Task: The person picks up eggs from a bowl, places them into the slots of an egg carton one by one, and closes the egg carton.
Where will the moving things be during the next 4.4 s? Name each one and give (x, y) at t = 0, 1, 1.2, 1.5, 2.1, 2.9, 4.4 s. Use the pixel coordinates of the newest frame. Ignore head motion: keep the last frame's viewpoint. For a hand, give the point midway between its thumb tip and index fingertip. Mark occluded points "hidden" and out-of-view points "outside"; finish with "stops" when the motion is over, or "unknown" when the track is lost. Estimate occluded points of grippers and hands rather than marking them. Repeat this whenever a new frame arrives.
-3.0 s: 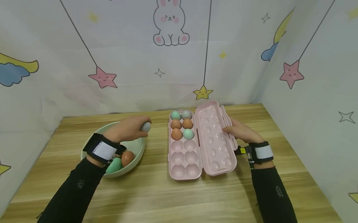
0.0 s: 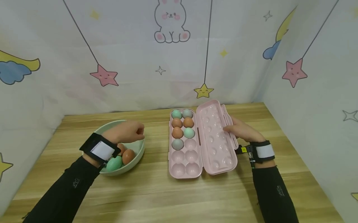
brown egg: (121, 148) (121, 148) (121, 149) (122, 148) (128, 132) (173, 149) (178, 156)
left hand: (141, 137) (123, 146) (124, 146) (125, 149) (131, 134) (170, 150) (178, 159)

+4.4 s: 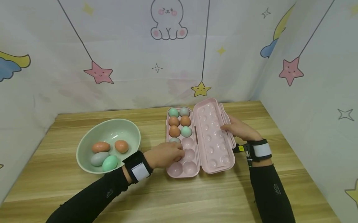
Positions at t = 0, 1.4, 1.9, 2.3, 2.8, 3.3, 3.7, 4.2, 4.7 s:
brown egg: (121, 146) (127, 140) (129, 140) (131, 127) (162, 134) (185, 139) (189, 141) stops
left hand: (175, 158) (126, 138) (127, 141) (134, 130) (163, 137) (184, 141) stops

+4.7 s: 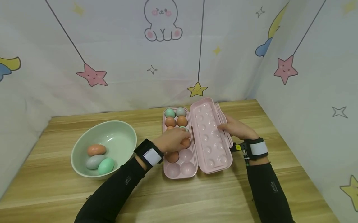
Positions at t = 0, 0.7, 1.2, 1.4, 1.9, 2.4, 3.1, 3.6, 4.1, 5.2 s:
brown egg: (96, 150) (96, 150) (96, 150) (96, 150) (97, 150) (108, 137) (157, 137) (181, 150) (187, 156) (186, 155)
left hand: (184, 143) (158, 138) (122, 139) (109, 143) (99, 151) (109, 139) (158, 140) (177, 153) (185, 156) (170, 144)

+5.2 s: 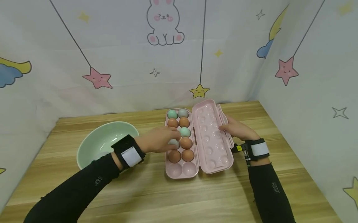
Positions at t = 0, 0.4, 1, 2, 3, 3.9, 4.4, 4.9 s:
gray egg: (104, 155) (104, 155) (104, 155) (117, 143) (174, 167) (176, 171) stops
left hand: (172, 145) (141, 138) (105, 151) (118, 145) (173, 169) (174, 173) (173, 172) (170, 168)

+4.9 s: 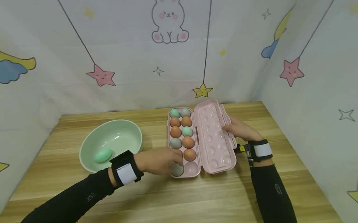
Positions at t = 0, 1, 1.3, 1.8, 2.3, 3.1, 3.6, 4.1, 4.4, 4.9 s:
mint green egg: (103, 155) (103, 155) (103, 155) (111, 158) (119, 147) (167, 153) (187, 168) (192, 171) stops
left hand: (172, 167) (120, 147) (111, 153) (114, 156) (121, 150) (168, 156) (188, 170) (189, 172) (191, 171) (193, 171)

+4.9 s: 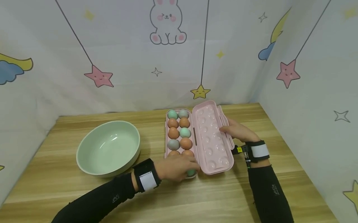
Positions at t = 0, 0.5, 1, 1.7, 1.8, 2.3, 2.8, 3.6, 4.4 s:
pink egg carton with hinged lid: (199, 139) (199, 139) (195, 138) (181, 140) (181, 140) (179, 143) (180, 144) (180, 143) hidden
left hand: (190, 172) (171, 149) (165, 147) (165, 147) (165, 146) (164, 140) (165, 144) (167, 131) unknown
right hand: (215, 120) (214, 118) (211, 115) (181, 138) (180, 140) (174, 150) (177, 141) (178, 129) unknown

